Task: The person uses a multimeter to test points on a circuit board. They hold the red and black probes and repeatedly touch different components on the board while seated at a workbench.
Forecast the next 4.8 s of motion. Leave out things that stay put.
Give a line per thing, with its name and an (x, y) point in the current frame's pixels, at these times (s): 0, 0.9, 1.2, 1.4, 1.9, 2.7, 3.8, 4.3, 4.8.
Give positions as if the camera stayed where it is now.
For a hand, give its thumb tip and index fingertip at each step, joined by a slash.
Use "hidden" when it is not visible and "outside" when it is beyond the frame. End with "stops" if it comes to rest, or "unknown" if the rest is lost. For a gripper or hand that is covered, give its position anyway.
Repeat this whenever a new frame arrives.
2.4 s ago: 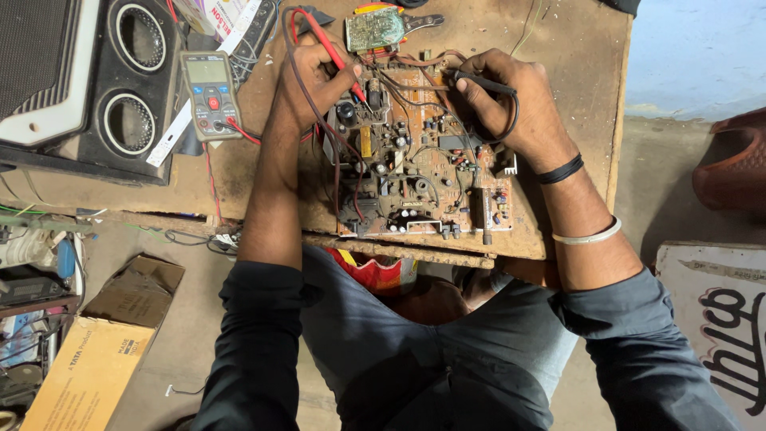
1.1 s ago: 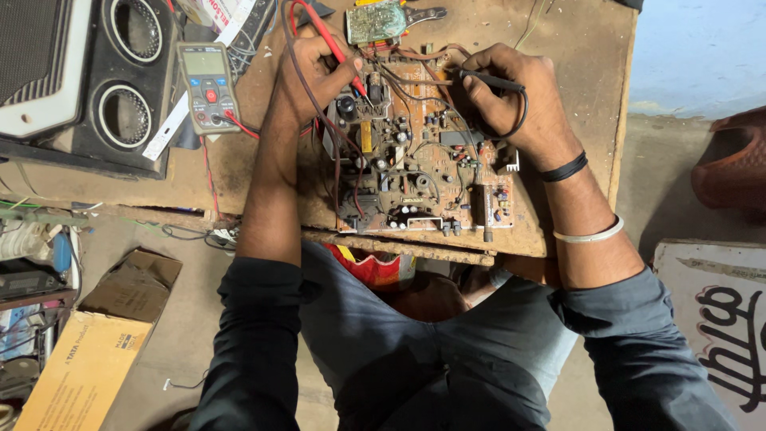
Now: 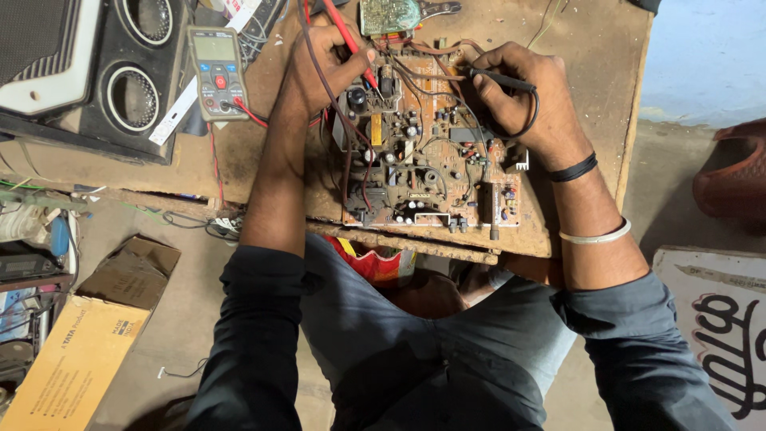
black multimeter probe: (499, 79) (497, 78) (497, 79) (498, 79) (507, 72) (556, 41) (551, 41) (559, 32) (546, 33)
right hand: (479, 78)/(481, 64) (478, 78)/(481, 63) (477, 79)/(482, 65) (478, 80)/(481, 66) (486, 70)/(490, 59) (580, 20)/(560, 36) (540, 33)/(528, 52) (539, 36)/(540, 46) (527, 44)/(532, 50)

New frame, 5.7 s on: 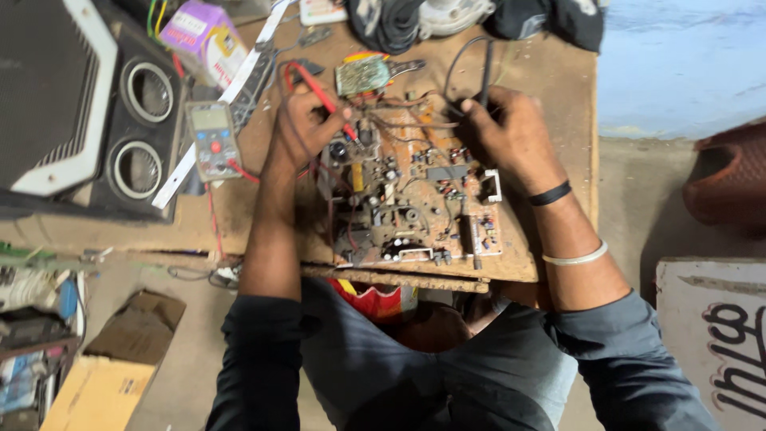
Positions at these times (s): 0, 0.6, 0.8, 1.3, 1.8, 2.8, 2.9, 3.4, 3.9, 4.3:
black multimeter probe: (485, 90) (518, 80) (506, 91) (493, 100) (489, 97) (480, 101) stops
right hand: (466, 105)/(471, 103) (491, 83)/(480, 91) (482, 101)/(475, 104) (471, 116)/(471, 117) (464, 114)/(469, 115) (454, 119)/(457, 118) (455, 119)/(458, 118) (450, 124)/(458, 125) stops

